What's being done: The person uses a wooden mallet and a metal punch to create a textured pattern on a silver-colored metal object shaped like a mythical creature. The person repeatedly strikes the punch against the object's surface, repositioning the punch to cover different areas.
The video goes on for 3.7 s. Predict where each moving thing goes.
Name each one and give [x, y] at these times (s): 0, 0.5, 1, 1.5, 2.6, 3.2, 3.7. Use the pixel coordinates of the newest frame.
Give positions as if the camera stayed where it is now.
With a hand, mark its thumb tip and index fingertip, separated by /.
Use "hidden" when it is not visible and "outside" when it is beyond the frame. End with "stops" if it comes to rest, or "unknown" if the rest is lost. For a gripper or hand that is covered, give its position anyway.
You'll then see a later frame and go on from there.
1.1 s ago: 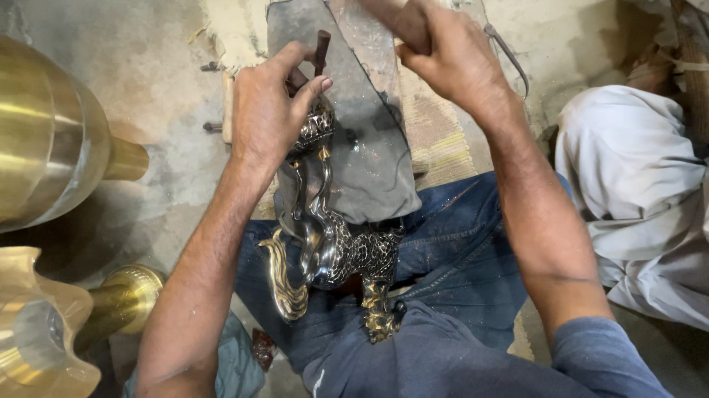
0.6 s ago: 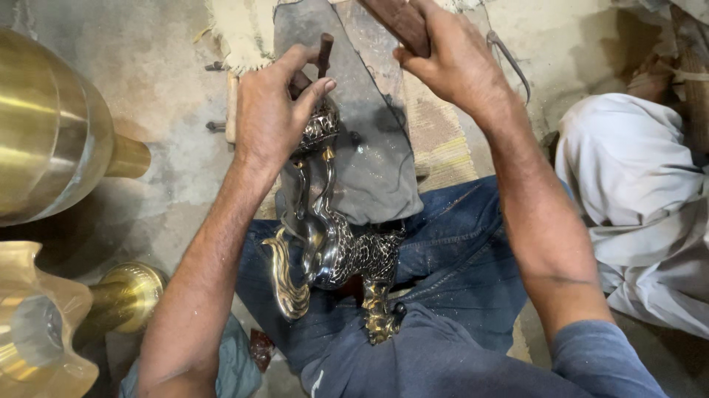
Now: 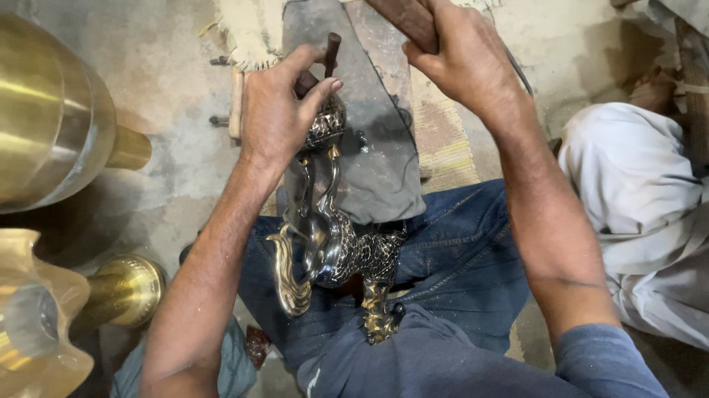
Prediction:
wooden mallet: [411, 19] [391, 34] [400, 18] [383, 31] [365, 7] [354, 5] [334, 15]
dark metal punch: [330, 61] [325, 63] [319, 62] [314, 61] [296, 66] [297, 68] [290, 69]
left hand: [336, 84]/[325, 59] [332, 84]/[320, 61] [325, 84]/[314, 58] [321, 86]/[310, 60] [308, 88]/[295, 66] [302, 90]/[295, 72] [297, 91]/[287, 73]
right hand: [413, 53]/[416, 20] [411, 45]/[409, 7] [403, 48]/[408, 4] [407, 43]/[406, 8] [386, 32]/outside [376, 28]/outside [368, 30]/outside

